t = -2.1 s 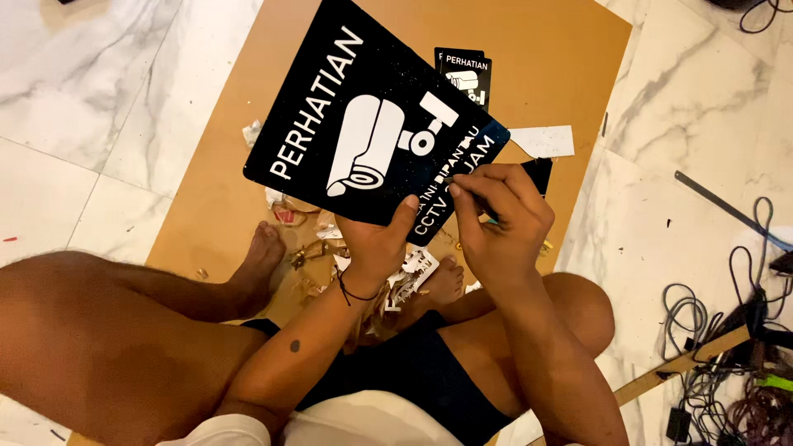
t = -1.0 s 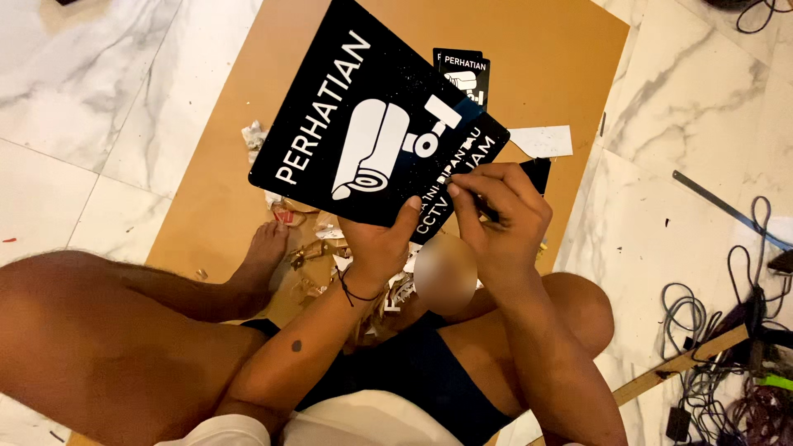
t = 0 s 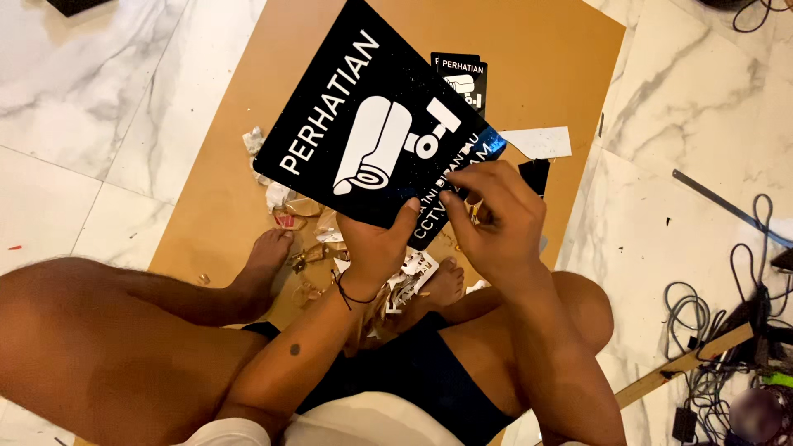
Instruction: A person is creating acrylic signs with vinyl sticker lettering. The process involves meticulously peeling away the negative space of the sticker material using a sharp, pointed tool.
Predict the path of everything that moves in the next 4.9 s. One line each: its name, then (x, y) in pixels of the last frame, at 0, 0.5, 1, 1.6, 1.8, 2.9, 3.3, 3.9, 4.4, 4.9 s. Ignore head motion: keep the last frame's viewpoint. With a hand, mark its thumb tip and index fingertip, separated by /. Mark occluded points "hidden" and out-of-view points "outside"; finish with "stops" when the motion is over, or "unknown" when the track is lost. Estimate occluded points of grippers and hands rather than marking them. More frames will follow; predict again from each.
large black CCTV warning sign: (377, 131) (376, 134) (360, 146) (344, 169) (368, 184) (401, 209) (403, 192) (414, 188) stops
thin pointed weeding tool: (472, 207) hidden hidden hidden hidden hidden (421, 166) stops
left hand: (413, 201)/(395, 182) (402, 200)/(395, 189) (381, 214)/(379, 201) (399, 258)/(393, 228) (397, 348)/(414, 319) (375, 178)/(368, 175) (377, 171)/(367, 178) (394, 173)/(380, 181) (398, 175)/(382, 186) (401, 174)/(386, 182)
right hand: (443, 185)/(448, 177) (433, 203)/(435, 197) (400, 221)/(436, 194) (424, 181)/(424, 180) (459, 172)/(458, 178) (476, 205)/(453, 168) (412, 157)/(407, 145) (420, 156)/(410, 154) stops

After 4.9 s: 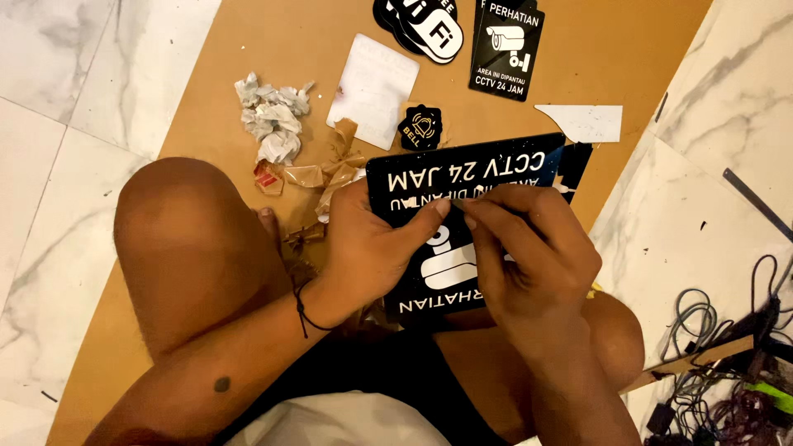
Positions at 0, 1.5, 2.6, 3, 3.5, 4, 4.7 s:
large black CCTV warning sign: (460, 229) (461, 232) (462, 234) (462, 234) (462, 234) (467, 231) (483, 231)
left hand: (441, 201)/(421, 211) (436, 207)/(425, 213) (436, 204)/(425, 221) (436, 203)/(422, 223) (437, 204)/(421, 225) (446, 206)/(439, 211) (426, 206)/(432, 180)

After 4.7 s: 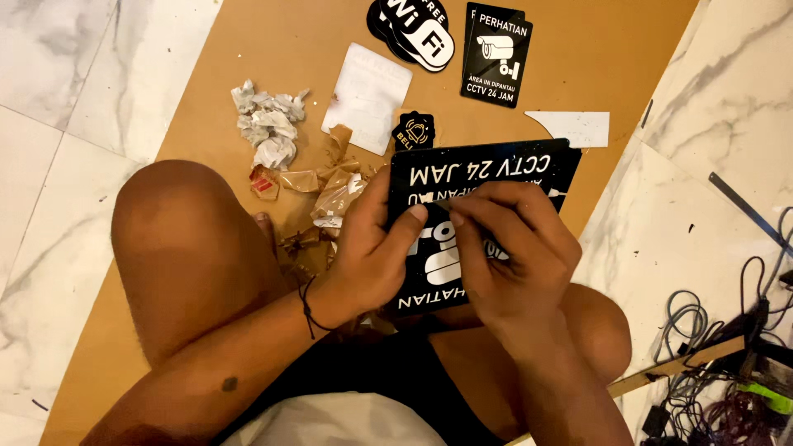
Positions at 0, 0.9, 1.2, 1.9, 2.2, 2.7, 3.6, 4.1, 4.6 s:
left hand: (417, 205)/(423, 181) (419, 204)/(422, 195) (423, 200)/(422, 202) (417, 201)/(439, 185) (424, 200)/(431, 190) (427, 201)/(423, 187) (399, 193)/(421, 201) (402, 195)/(415, 213) (407, 196)/(417, 213)

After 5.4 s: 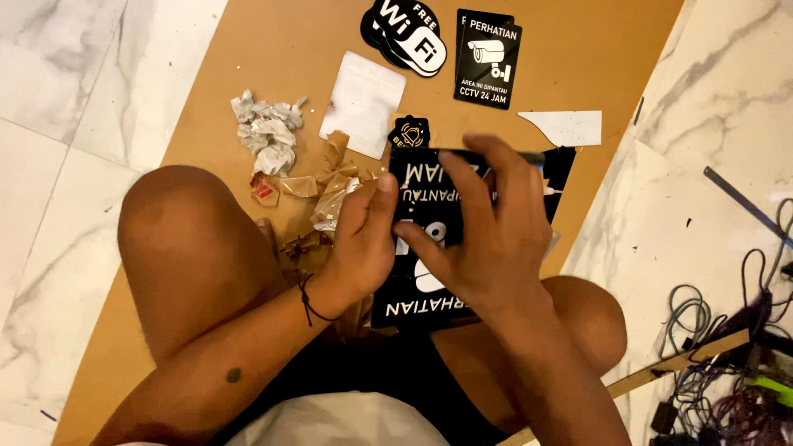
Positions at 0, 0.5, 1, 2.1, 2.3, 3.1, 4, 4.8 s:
large black CCTV warning sign: (456, 238) (451, 219) (487, 222) (498, 227) (492, 229) (424, 77) (440, 106) (436, 90)
thin pointed weeding tool: hidden hidden hidden hidden hidden (518, 288) hidden (538, 217)
left hand: (386, 180)/(391, 218) (384, 155)/(402, 163) (461, 218)/(487, 137) (396, 318)/(462, 281) (409, 261)/(458, 200) (375, 161)/(356, 120) (397, 196)/(375, 167) (399, 183)/(370, 155)
right hand: (395, 215)/(446, 157) (549, 171)/(549, 150) (540, 184)/(527, 199) (554, 179)/(565, 218) (539, 184)/(527, 204) (509, 245)/(505, 216) (440, 226)/(447, 209) (444, 218)/(457, 221)

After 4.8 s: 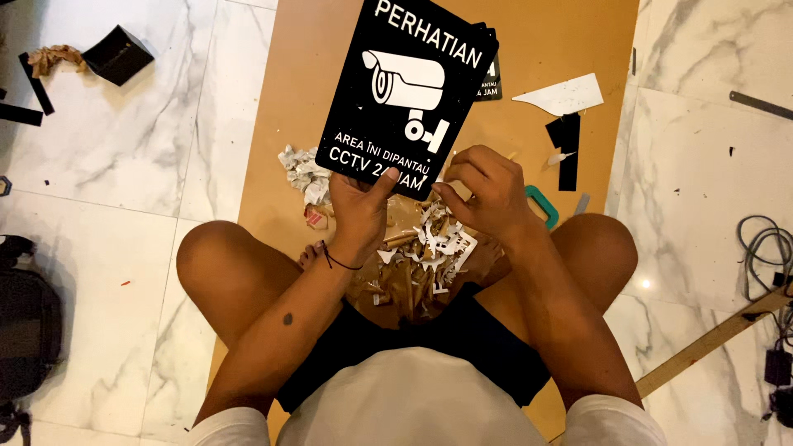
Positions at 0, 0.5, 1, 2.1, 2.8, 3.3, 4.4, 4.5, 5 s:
large black CCTV warning sign: (406, 94) (401, 91) (371, 80) (372, 85) (382, 90) (371, 83) (428, 74) (440, 73) (448, 74)
thin pointed weeding tool: (506, 160) (495, 146) hidden hidden hidden hidden hidden hidden hidden
left hand: (399, 166)/(375, 152) (395, 164)/(372, 147) (380, 157)/(353, 141) (381, 162)/(357, 152) (391, 164)/(366, 154) (384, 158)/(356, 149) (454, 216)/(456, 157) (438, 190)/(437, 136) (420, 168)/(415, 128)
right hand: (437, 180)/(447, 180) (428, 170)/(426, 162) (423, 165)/(431, 160) (426, 153)/(421, 148) (422, 164)/(425, 163) (427, 149)/(427, 148) (474, 126)/(463, 134) (472, 126)/(465, 137) (487, 120)/(474, 126)

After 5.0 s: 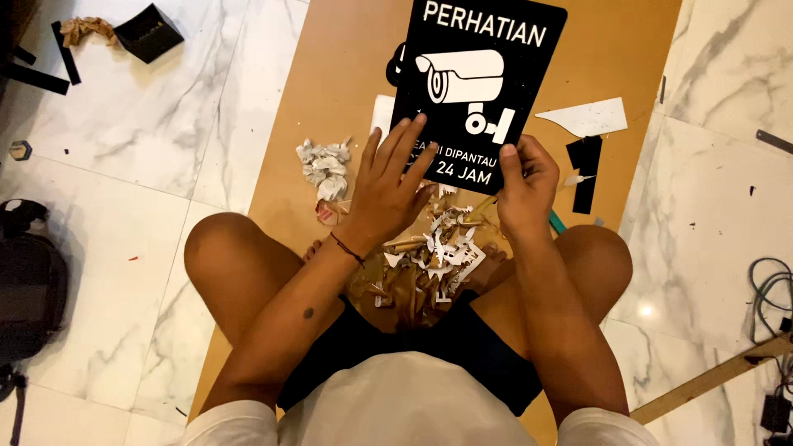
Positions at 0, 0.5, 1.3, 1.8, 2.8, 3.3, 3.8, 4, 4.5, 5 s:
large black CCTV warning sign: (477, 92) (471, 95) (469, 97) (470, 96) (469, 97) (467, 97) (488, 93) (488, 92) (479, 93) (448, 116)
left hand: (439, 182)/(439, 144) (437, 180)/(427, 153) (433, 181)/(429, 148) (432, 183)/(427, 149) (434, 182)/(430, 152) (416, 172)/(401, 169) (446, 200)/(423, 124) (412, 164)/(389, 104) (383, 133)/(344, 89) (473, 177)/(462, 110)
right hand: (511, 141)/(497, 146) (507, 141)/(495, 152) (503, 146)/(493, 155) (504, 147)/(494, 153) (503, 148)/(493, 158) (506, 145)/(495, 152) (523, 144)/(512, 150) (520, 145)/(506, 152) (521, 144)/(506, 153) (494, 157)/(483, 163)

